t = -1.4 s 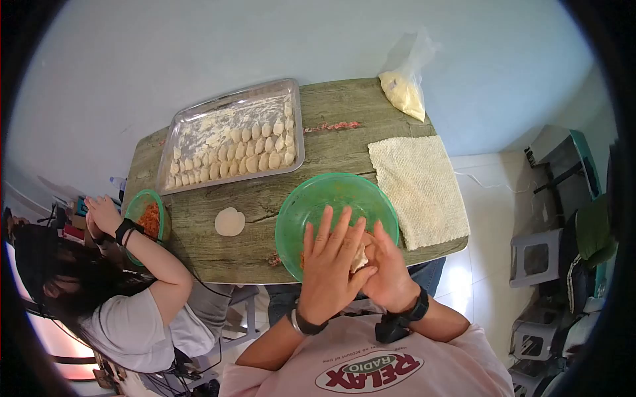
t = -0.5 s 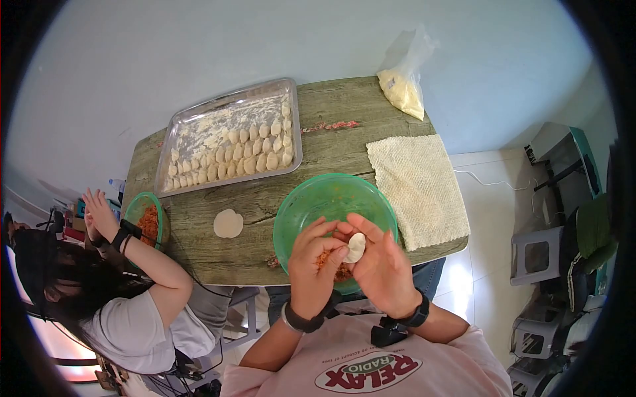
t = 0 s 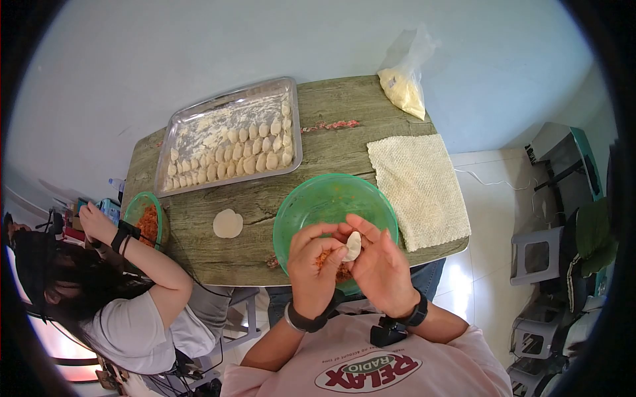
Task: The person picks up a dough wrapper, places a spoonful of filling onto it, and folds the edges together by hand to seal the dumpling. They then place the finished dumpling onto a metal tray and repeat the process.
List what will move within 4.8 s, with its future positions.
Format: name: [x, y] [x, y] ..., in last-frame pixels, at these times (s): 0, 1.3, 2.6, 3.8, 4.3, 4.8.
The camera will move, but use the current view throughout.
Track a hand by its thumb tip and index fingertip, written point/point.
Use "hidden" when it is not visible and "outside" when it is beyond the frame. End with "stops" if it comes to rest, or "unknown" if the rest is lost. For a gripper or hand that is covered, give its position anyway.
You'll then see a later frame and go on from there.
white dumpling: [352, 246] [324, 228] [228, 53] hidden hidden [279, 109]
cream woven cloth: [418, 189] [418, 189] [418, 189] [418, 189] [421, 182] [425, 172]
left hand: [342, 250]/[340, 246] [316, 240]/[324, 225] [229, 53]/[235, 57] [275, 112]/[269, 113] [294, 99]/[292, 92] [297, 228]/[297, 211]
right hand: [387, 231]/[352, 218] [354, 284]/[345, 221] [417, 230]/[427, 212] [412, 228]/[420, 214] [406, 235]/[411, 227] [438, 203]/[440, 202]

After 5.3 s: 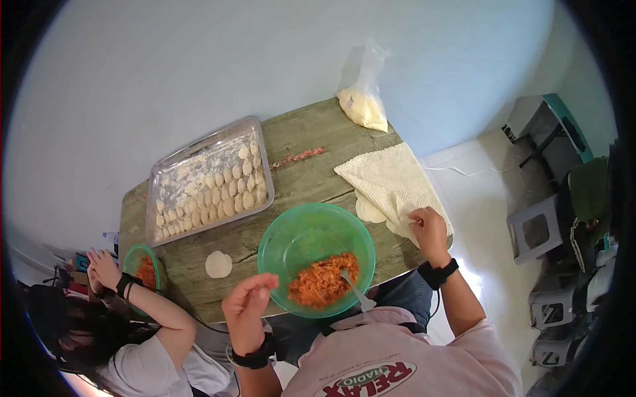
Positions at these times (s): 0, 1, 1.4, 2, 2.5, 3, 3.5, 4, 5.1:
cream woven cloth: [396, 185] [393, 187] [393, 185] [393, 185] [393, 185] [393, 185] [392, 185] [390, 188] [383, 202]
round dough wrapper: hidden hidden [405, 225] [394, 232] [394, 228] [405, 217] [303, 286] [303, 289] [286, 288]
round dough wrapper: hidden hidden [406, 227] [394, 234] [395, 230] [395, 238] [395, 238] [395, 238] hidden
left hand: [264, 290]/[266, 278] [271, 297]/[274, 286] [273, 297]/[278, 286] unknown
right hand: [414, 225]/[415, 213] [399, 231]/[396, 222] [406, 214]/[406, 212] [411, 219]/[400, 220] [401, 228]/[397, 226] [423, 210]/[411, 209] [410, 207]/[418, 191] [411, 206]/[413, 194] [361, 300]/[350, 291]

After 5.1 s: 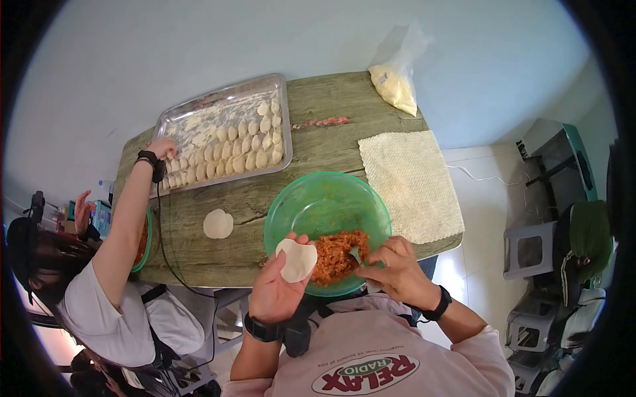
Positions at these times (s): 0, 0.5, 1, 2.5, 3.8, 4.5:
round dough wrapper: [296, 260] [289, 262] [282, 260] [282, 266] [292, 264] [330, 255]
metal spoon: [362, 265] [370, 235] [377, 243] [381, 255] [382, 240] [356, 266]
spoonful of orange filling: hidden hidden hidden hidden [359, 261] [329, 252]
left hand: [281, 253]/[293, 237] [271, 254]/[283, 238] [269, 254]/[278, 237] [270, 260]/[278, 246] [277, 259]/[288, 244] [303, 240]/[337, 234]
right hand: [372, 283]/[364, 272] [378, 241]/[375, 234] [382, 249]/[378, 243] [393, 247]/[389, 250] [394, 222]/[390, 233] [374, 293]/[368, 281]

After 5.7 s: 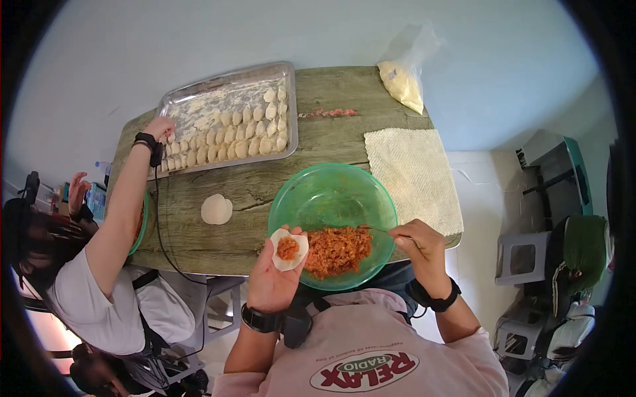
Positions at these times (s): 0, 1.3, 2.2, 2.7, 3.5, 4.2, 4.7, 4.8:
metal spoon: [383, 231] [386, 240] [389, 225] [391, 235] [390, 243] [384, 249] [371, 250] [370, 252]
left hand: [265, 240]/[285, 228] [271, 242]/[287, 230] [273, 246]/[286, 233] [275, 246]/[288, 232] [276, 245]/[288, 230] [280, 243]/[291, 228] [272, 246]/[283, 231] [272, 247]/[282, 231]
right hand: [396, 240]/[395, 234] [399, 234]/[400, 235] [399, 230]/[402, 225] [400, 226]/[403, 230] [398, 246]/[399, 242] [390, 245]/[390, 252] [380, 244]/[380, 247] [382, 245]/[381, 248]

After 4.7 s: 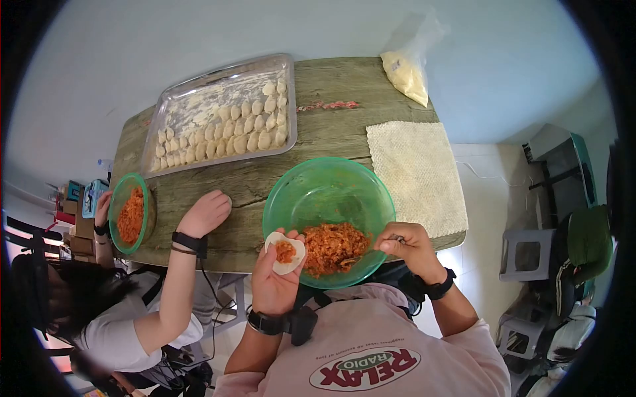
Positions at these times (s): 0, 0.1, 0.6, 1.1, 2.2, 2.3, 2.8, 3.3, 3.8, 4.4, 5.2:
round dough wrapper: [285, 252] [285, 252] [285, 253] [285, 253] [285, 252] [285, 252] [286, 252] [295, 247] [299, 248] [302, 252] [306, 253]
spoonful of orange filling: [285, 252] [285, 252] [285, 252] [285, 252] [284, 252] [284, 252] [285, 251] [293, 247] [297, 247] [300, 252] [305, 253]
left hand: [268, 246]/[280, 230] [268, 247]/[279, 230] [268, 247]/[280, 230] [269, 247]/[280, 231] [269, 247]/[281, 230] [269, 247]/[281, 230] [270, 246]/[283, 232] [274, 239]/[294, 226] [280, 241]/[296, 227] [278, 244]/[300, 232] [288, 247]/[305, 233]
right hand: [379, 245]/[379, 248] [381, 246]/[380, 249] [388, 241]/[380, 248] [393, 247]/[385, 250] [390, 250]/[391, 250] [389, 254]/[390, 252] [393, 236]/[387, 242] [384, 246]/[380, 250] [397, 228]/[391, 238] [384, 236]/[380, 245] [384, 239]/[380, 243]

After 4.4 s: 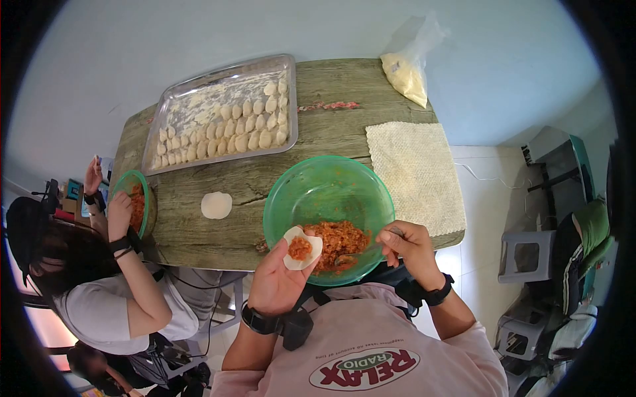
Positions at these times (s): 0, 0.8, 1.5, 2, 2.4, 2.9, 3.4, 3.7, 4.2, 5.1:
round dough wrapper: [302, 248] [307, 249] [319, 249] [339, 252] [337, 250] [334, 249] stops
metal spoon: [366, 252] [368, 248] [383, 225] [372, 256] [369, 256] [369, 258] [369, 255] [367, 256] [375, 249] [377, 254]
spoonful of orange filling: [300, 248] [306, 249] [318, 249] [338, 253] [336, 250] stops
left hand: [279, 240]/[300, 228] [288, 243]/[305, 230] [300, 242]/[319, 228] [320, 241]/[342, 231] [316, 240]/[338, 228] [315, 242]/[334, 230] [317, 242]/[338, 230] [316, 242]/[337, 228] [310, 239]/[329, 224] [313, 241]/[333, 228]
right hand: [384, 233]/[380, 241] [384, 235]/[380, 240] [423, 207]/[411, 217] [402, 252]/[394, 247] [392, 269]/[389, 258] [392, 275]/[392, 262] [388, 274]/[388, 260] [386, 277]/[387, 263] [401, 271]/[400, 255] [401, 267]/[400, 257]

